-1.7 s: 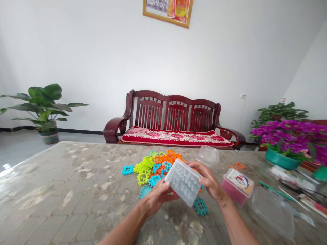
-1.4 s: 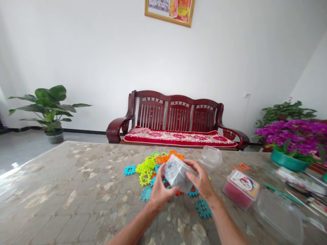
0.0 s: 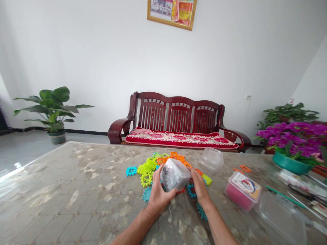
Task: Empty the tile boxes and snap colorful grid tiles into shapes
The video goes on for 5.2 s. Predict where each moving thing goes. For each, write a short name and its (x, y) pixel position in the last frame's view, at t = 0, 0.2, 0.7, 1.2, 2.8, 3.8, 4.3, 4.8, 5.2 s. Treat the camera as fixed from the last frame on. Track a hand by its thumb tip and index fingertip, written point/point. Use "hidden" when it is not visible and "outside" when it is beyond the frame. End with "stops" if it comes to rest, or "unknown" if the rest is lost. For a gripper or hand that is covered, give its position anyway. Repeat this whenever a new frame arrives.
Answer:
clear hinged box with handwritten mark: (175, 175) (175, 174) (175, 178) (175, 180) (175, 184) (175, 182) (171, 178) stops
bunch of gray grid tiles: (173, 177) (175, 176) (177, 180) (177, 183) (179, 188) hidden hidden hidden hidden
left hand: (175, 186)/(163, 165) (164, 173)/(164, 166) (165, 171)/(175, 172) (164, 172)/(177, 176) (167, 179)/(168, 181) (176, 184)/(165, 163) unknown
right hand: (192, 169)/(186, 167) (194, 169)/(188, 166) (188, 173)/(185, 165) (187, 175)/(182, 168) (192, 180)/(188, 173) (184, 178)/(178, 170) (180, 178)/(178, 171) unknown

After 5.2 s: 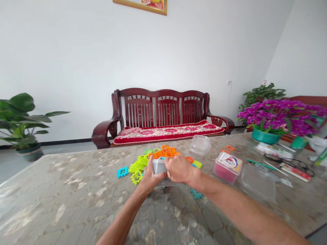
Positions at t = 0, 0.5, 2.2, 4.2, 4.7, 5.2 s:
clear hinged box with handwritten mark: (161, 170) (161, 169) (147, 161) hidden (162, 168) (161, 167)
bunch of gray grid tiles: hidden hidden (154, 158) (143, 177) stops
left hand: (165, 172)/(152, 157) (164, 170)/(151, 157) (144, 166)/(136, 146) unknown
right hand: (168, 170)/(168, 165) (169, 169)/(167, 164) (175, 160)/(171, 162) (184, 156)/(180, 151) (173, 165)/(167, 164) (165, 174)/(168, 158)

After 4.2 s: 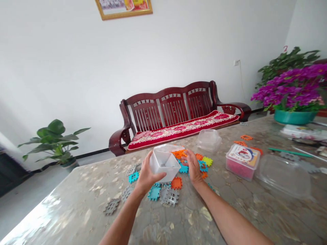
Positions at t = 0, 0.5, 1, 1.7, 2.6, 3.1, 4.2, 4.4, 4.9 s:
clear hinged box with handwritten mark: hidden (165, 170) (166, 169) (171, 172) (174, 171) (169, 168) (223, 137) (236, 143) (233, 147)
clear hinged box with picture label: (242, 161) (242, 161) (242, 161) (242, 161) (239, 163) (233, 167) (210, 177) stops
bunch of red grid tiles: (240, 168) (240, 168) (240, 168) (240, 168) (237, 168) (232, 172) (208, 187) stops
right hand: (189, 155)/(185, 149) (175, 166)/(171, 165) (169, 176)/(171, 160) (182, 158)/(176, 155) (236, 142)/(236, 140) (227, 147)/(230, 150) (222, 138)/(237, 129) (231, 144)/(249, 136) (225, 150)/(223, 148)

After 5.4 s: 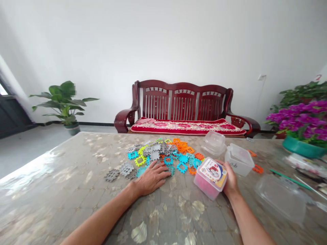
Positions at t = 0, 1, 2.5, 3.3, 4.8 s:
clear hinged box with picture label: (211, 178) (177, 172) (171, 166) stops
bunch of red grid tiles: (206, 186) (176, 182) hidden hidden (172, 165)
left hand: (165, 181)/(172, 175) (161, 169)/(164, 166) (174, 180)/(168, 159) (172, 180)/(169, 161) (173, 178)/(160, 152)
right hand: (225, 162)/(217, 162) (186, 177)/(182, 169) (183, 170)/(184, 169) (179, 167)/(183, 171) (179, 153)/(179, 151)

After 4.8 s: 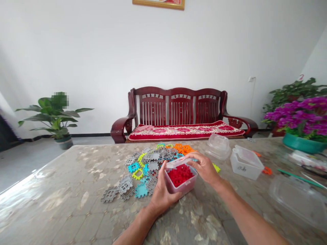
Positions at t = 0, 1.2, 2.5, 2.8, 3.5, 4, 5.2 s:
clear hinged box with picture label: (181, 177) (168, 170) (171, 149) (169, 154) (166, 164) (179, 168) (174, 168)
clear rounded plastic container: (299, 200) (299, 200) (299, 200) (299, 200) (299, 200) (299, 200) (292, 196)
bunch of red grid tiles: (180, 176) (174, 169) (194, 191) stops
left hand: (182, 191)/(165, 162) (161, 173)/(164, 164) (171, 159)/(165, 134) unknown
right hand: (186, 161)/(185, 159) (194, 147)/(192, 152) (192, 165)/(186, 162) (192, 163)/(187, 161) (191, 160)/(185, 155) (200, 151)/(194, 155) (304, 196)/(312, 195)

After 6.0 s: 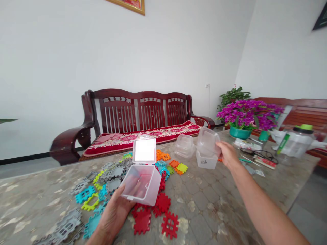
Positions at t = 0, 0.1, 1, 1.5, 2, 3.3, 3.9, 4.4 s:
clear hinged box with picture label: (142, 182) (142, 183) (142, 183) (143, 183) (142, 183) (231, 179) (227, 180) (227, 177)
clear rounded plastic container: (208, 142) (198, 138) (184, 139) stops
bunch of red grid tiles: (155, 208) (155, 208) (155, 208) (155, 208) (155, 208) (150, 186) (148, 180) (146, 181)
left hand: (125, 182)/(133, 175) (125, 183)/(132, 176) (125, 182)/(134, 176) (125, 182)/(134, 175) (124, 182)/(132, 175) (170, 234)/(181, 227) (161, 213)/(167, 207) (159, 211)/(166, 208)
right hand: (215, 142)/(216, 144) (204, 138)/(206, 140) (197, 154)/(201, 149) (225, 139)/(220, 140) (229, 140)/(228, 142) (242, 167)/(242, 168) (225, 153)/(222, 149) (182, 150)/(176, 136)

